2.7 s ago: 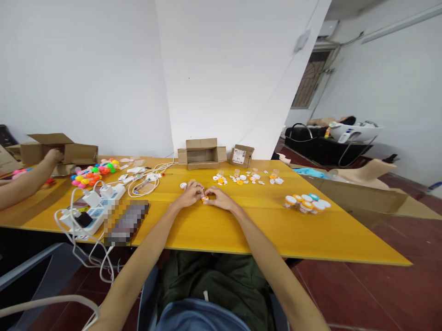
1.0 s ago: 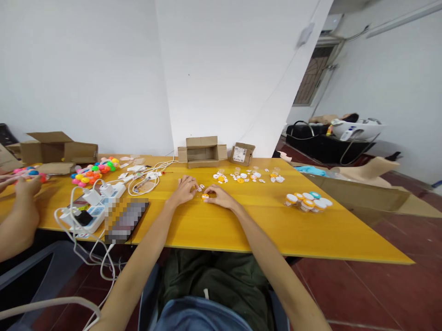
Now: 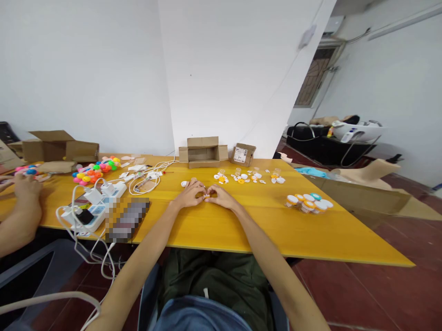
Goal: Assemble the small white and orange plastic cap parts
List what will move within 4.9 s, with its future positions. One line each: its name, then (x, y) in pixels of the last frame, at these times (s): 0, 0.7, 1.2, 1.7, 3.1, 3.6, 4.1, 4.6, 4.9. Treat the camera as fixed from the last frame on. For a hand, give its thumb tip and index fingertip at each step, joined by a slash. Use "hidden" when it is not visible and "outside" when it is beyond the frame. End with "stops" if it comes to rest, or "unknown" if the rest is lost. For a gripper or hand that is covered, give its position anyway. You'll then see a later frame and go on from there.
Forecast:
left hand: (205, 198)/(206, 198) (197, 196)/(204, 192) (192, 193)/(200, 189) (197, 195)/(201, 194) (194, 196)/(197, 199) (197, 193)/(199, 195) (201, 190)/(202, 193) (203, 190)/(204, 195) (204, 191)/(205, 195)

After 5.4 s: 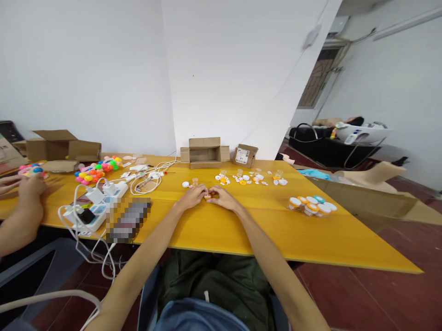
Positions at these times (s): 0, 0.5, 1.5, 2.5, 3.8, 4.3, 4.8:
right hand: (205, 202)/(204, 196) (205, 201)/(205, 197) (205, 201)/(205, 198) (206, 201)/(205, 197) (206, 201)/(205, 197) (206, 201)/(205, 197) (210, 194)/(209, 189)

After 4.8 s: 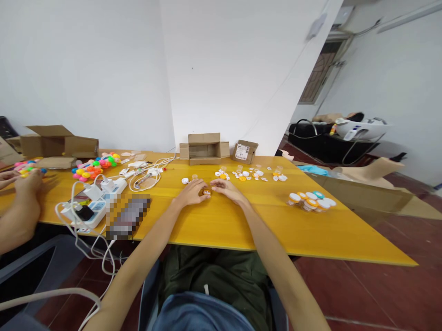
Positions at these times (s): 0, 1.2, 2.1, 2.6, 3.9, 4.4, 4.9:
white round plastic cap: (185, 180) (185, 180) (185, 180) (185, 180) (185, 180) (187, 180) (203, 180)
left hand: (208, 195)/(208, 192) (207, 197)/(207, 194) (209, 196)/(209, 195) (208, 196)/(209, 195) (186, 181)/(185, 174) (185, 183)/(187, 184) (202, 182)/(203, 184)

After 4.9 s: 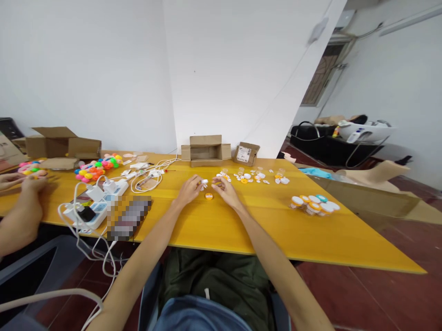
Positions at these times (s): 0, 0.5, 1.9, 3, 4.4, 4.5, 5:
white round plastic cap: (204, 182) (214, 183) stops
left hand: (203, 183)/(204, 186) (210, 191)/(210, 183) (210, 199)/(209, 197) stops
right hand: (210, 186)/(210, 182) (211, 185)/(213, 187) (212, 188)/(214, 191) (213, 184)/(216, 190) (213, 185)/(216, 188) stops

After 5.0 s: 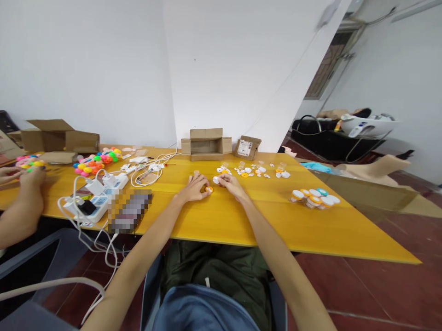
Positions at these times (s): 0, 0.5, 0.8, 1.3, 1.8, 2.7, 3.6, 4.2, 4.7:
left hand: (209, 193)/(209, 190) (211, 188)/(210, 183) (211, 190)/(211, 185) (211, 181)/(209, 186) (210, 180)/(209, 186) (209, 192)/(210, 183) stops
right hand: (214, 179)/(216, 181) (212, 180)/(213, 180) (211, 181)/(213, 180) (211, 181)/(212, 181) (210, 182)/(211, 183) (212, 182)/(213, 184) (210, 184)/(212, 186) stops

